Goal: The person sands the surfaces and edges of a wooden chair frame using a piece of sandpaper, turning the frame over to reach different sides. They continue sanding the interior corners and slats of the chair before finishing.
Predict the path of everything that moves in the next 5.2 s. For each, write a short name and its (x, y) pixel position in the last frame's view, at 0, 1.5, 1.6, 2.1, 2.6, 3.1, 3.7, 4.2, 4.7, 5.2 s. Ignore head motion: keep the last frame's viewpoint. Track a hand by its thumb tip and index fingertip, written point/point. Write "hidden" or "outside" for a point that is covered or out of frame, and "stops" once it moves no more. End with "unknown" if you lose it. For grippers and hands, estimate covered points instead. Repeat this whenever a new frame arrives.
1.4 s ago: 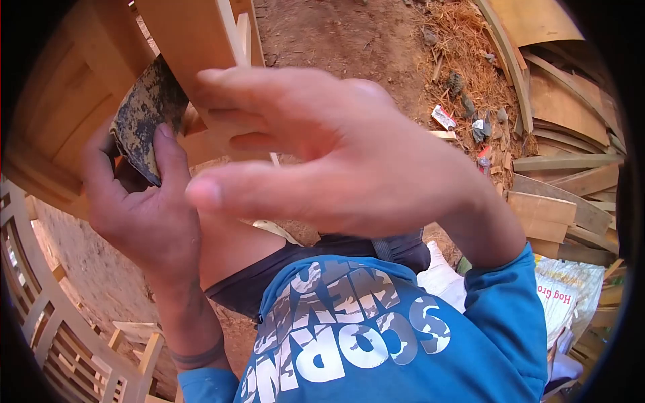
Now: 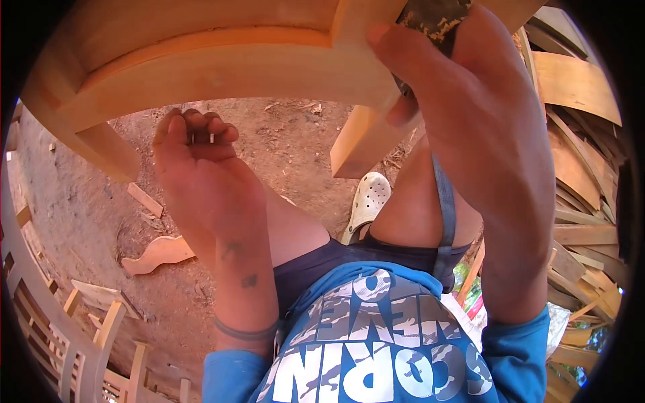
dark worn folded sandpaper: (431, 22) hidden hidden hidden (429, 5) (449, 31) (453, 41) (446, 60) (403, 71) (433, 80)
left hand: (165, 125)/(176, 108) (137, 90)/(165, 40) (136, 92)/(161, 43) (140, 96)/(145, 80) (143, 93)/(170, 61) (117, 142)/(144, 116) (78, 93)/(127, 46) (82, 87)/(117, 38) (98, 74)/(122, 26) (100, 68)/(126, 20)
right hand: (410, 101)/(414, 72) (397, 92)/(383, 94) (344, 70)/(336, 59) (406, 66)/(396, 22) (409, 89)/(394, 46) (438, 58)/(422, 33) (446, 76)/(406, 0) (420, 89)/outside (439, 71)/(400, 20) (430, 33)/(459, 25)

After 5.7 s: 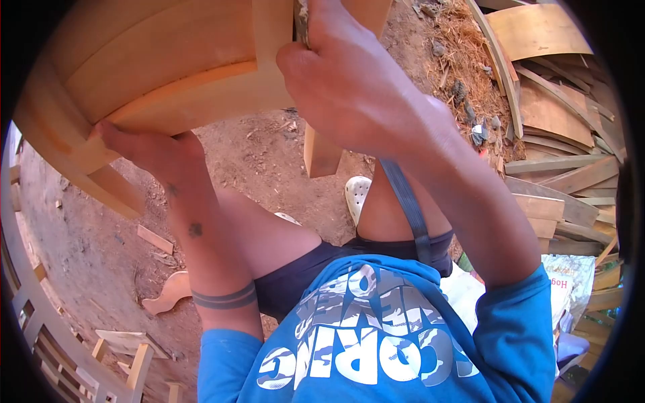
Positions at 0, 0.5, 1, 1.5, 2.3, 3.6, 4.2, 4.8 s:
dark worn folded sandpaper: (301, 20) (308, 27) (293, 54) (301, 22) (312, 76) (307, 30) (304, 33) (311, 34)
left hand: (102, 120)/(113, 83) (102, 118)/(110, 86) (104, 116)/(113, 87) (100, 123)/(118, 106) (103, 122)/(114, 107) (107, 122)/(116, 113) (102, 122)/(111, 107) (99, 126)/(104, 110)
right hand: (297, 47)/(311, 13) (294, 44)/(277, 9) (315, 71)/(289, 40) (286, 49)/(267, 25) (321, 78)/(301, 68) (307, 62)/(306, 9) (308, 48)/(292, 29) (285, 61)/(283, 38)

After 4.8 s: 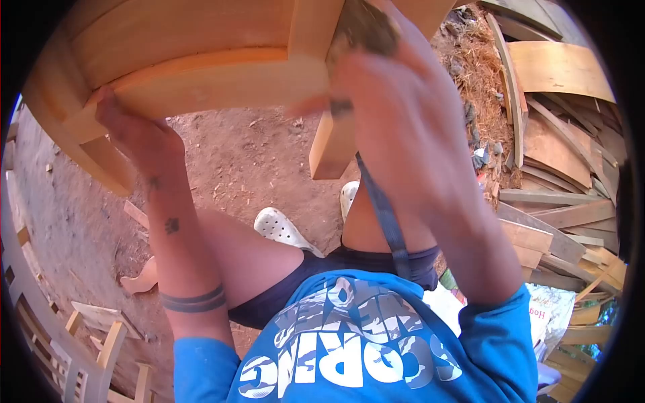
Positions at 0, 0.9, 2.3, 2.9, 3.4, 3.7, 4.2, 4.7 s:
dark worn folded sandpaper: (363, 35) (355, 39) (356, 28) (352, 35) (352, 31) (352, 40) (349, 35) (446, 173)
right hand: (330, 58)/(329, 32) (342, 68)/(356, 10) (337, 54)/outside (340, 79)/outside (341, 60)/outside (330, 67)/outside (339, 68)/outside (465, 251)/(438, 123)

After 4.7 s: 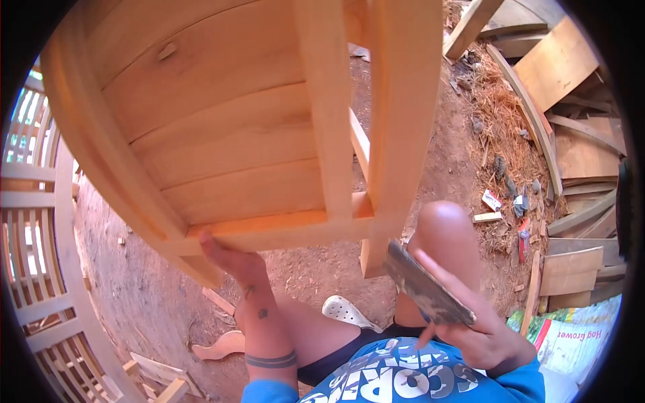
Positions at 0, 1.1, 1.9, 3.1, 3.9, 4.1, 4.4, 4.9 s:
dark worn folded sandpaper: (425, 285) (420, 285) (398, 231) (372, 214) (362, 207) (363, 218) (362, 214) (360, 220)
right hand: (443, 329)/(419, 255) (446, 306)/(402, 279) (401, 261)/(393, 207) (361, 234)/(369, 182) (364, 232)/(358, 177) (363, 243)/(356, 176) (359, 238)/(360, 168) (362, 246)/(355, 175)

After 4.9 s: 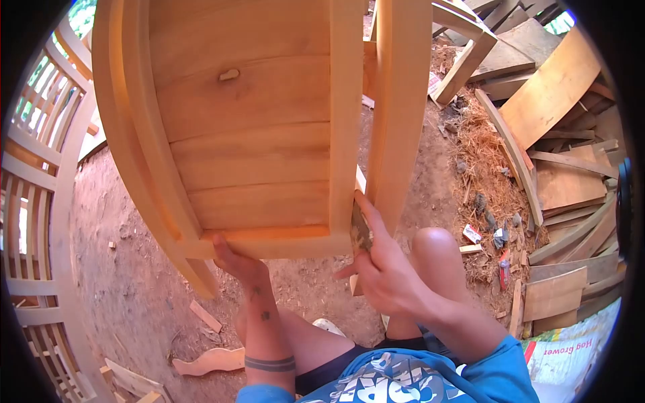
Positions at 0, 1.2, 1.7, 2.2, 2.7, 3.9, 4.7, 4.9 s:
right hand: (361, 248)/(358, 194) (352, 237)/(356, 183) (353, 229)/(355, 182) (356, 232)/(353, 183) (353, 229)/(349, 178) (350, 250)/(364, 192) (350, 249)/(362, 190) (351, 248)/(366, 187)

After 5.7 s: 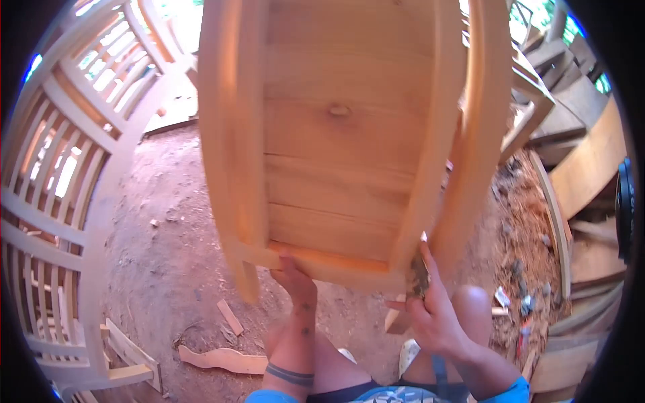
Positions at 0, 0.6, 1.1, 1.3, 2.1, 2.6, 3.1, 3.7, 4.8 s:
dark worn folded sandpaper: (418, 274) (416, 261) (417, 261) (418, 265) (415, 265) (454, 323) (409, 342) (415, 331) (421, 251)
left hand: (278, 249)/(276, 239) (276, 250)/(277, 238) (277, 251)/(278, 233) (277, 252)/(276, 235) (277, 249)/(279, 233) (278, 249)/(275, 233) (288, 280)/(277, 272) (408, 345)/(415, 319) (432, 267)/(425, 273)
right hand: (407, 290)/(423, 240) (402, 284)/(415, 241) (405, 285)/(427, 238) (403, 290)/(424, 242) (406, 277)/(420, 234) (470, 351)/(462, 301) (436, 355)/(406, 334) (449, 327)/(429, 313) (459, 249)/(440, 228)

